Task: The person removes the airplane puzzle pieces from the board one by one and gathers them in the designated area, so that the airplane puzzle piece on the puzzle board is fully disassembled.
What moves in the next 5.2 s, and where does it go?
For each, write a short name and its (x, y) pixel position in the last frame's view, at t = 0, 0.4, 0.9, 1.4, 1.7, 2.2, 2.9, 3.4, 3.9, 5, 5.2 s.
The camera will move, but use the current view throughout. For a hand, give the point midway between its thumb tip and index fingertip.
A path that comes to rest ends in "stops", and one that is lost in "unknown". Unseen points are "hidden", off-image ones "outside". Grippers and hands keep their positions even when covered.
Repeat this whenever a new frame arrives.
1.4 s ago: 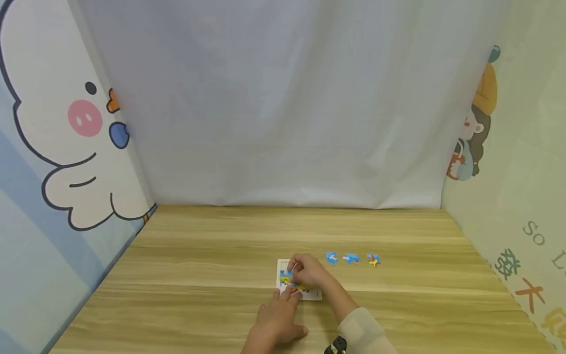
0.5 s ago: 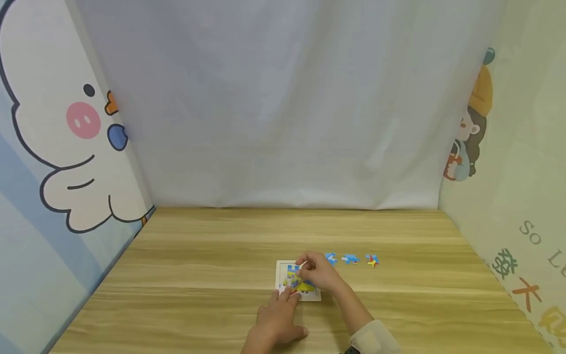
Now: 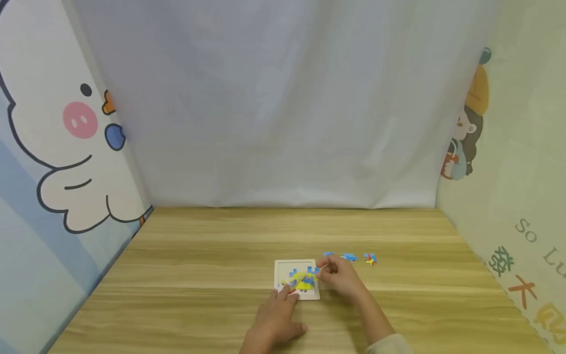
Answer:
blue and yellow edge puzzle piece: (313, 273) (325, 273) (335, 269) stops
right hand: (311, 265) (323, 266) (332, 261) (331, 264) (330, 263) (330, 262) (307, 264) (295, 267) (292, 270) (296, 259) (297, 260)

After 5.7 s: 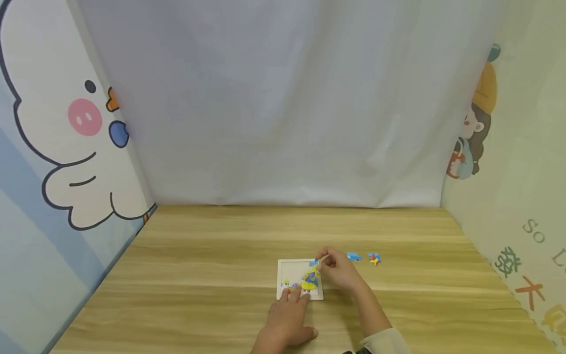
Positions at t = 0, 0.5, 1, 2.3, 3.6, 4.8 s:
yellow and blue airplane body puzzle piece: (315, 266) (333, 266) (348, 268) (358, 272) hidden (357, 271)
right hand: (312, 258) (329, 258) (343, 258) (352, 261) (323, 263) (311, 272)

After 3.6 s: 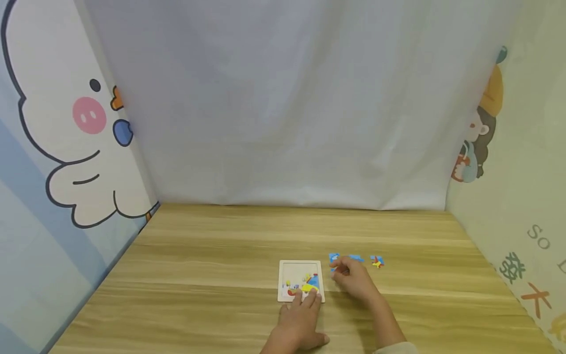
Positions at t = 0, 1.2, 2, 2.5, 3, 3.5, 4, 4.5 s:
blue puzzle piece with red spot: (312, 279) (313, 279) (312, 275) (317, 276) (332, 276) (350, 274) (363, 273) (380, 271)
right hand: (325, 265) (313, 274) (313, 268) (315, 269) (329, 268) (344, 265) (357, 263) (375, 263)

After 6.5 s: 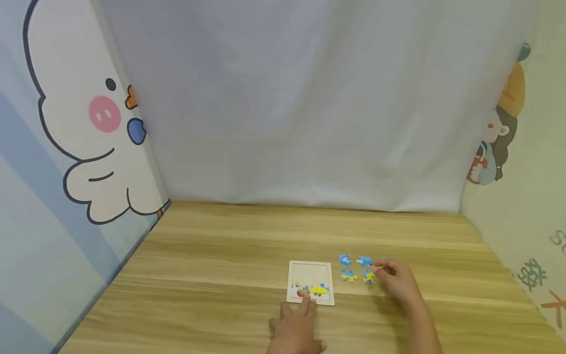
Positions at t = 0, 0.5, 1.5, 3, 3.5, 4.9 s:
white and red corner puzzle piece: (297, 290) (297, 290) (299, 290) (301, 282) (303, 277) (349, 296)
left hand: (314, 314) (315, 313) (316, 313) (316, 314) (316, 314) (295, 283)
right hand: (363, 261) (336, 262) (297, 272) (300, 269) (303, 265) (345, 281)

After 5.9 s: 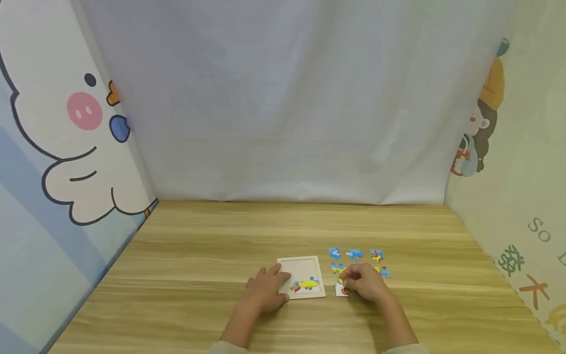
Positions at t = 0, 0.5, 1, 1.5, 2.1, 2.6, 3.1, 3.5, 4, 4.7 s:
yellow, red and white puzzle piece: (301, 286) (301, 286) (301, 286) (301, 286) (298, 286) (298, 286) (298, 287) (299, 285) (299, 277) (317, 279)
right hand: (335, 275) (334, 273) (319, 271) (300, 276) (297, 280) (295, 281) (292, 282) (294, 280) (297, 271) (314, 272)

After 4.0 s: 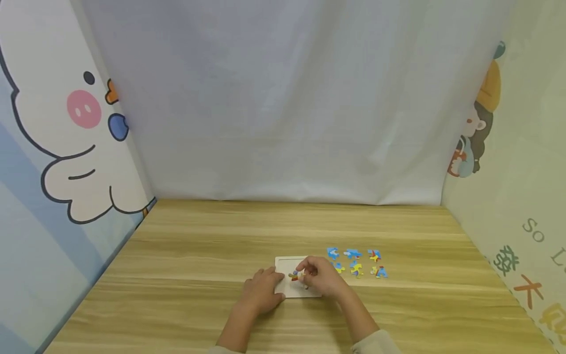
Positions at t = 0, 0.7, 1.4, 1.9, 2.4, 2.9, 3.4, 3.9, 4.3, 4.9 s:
yellow, red and white puzzle piece: (297, 276) (315, 278) (345, 281) (359, 287) (361, 289) stops
right hand: (296, 270) (312, 272) (343, 273) (355, 277) (357, 280) (354, 275) (329, 273) (307, 274) stops

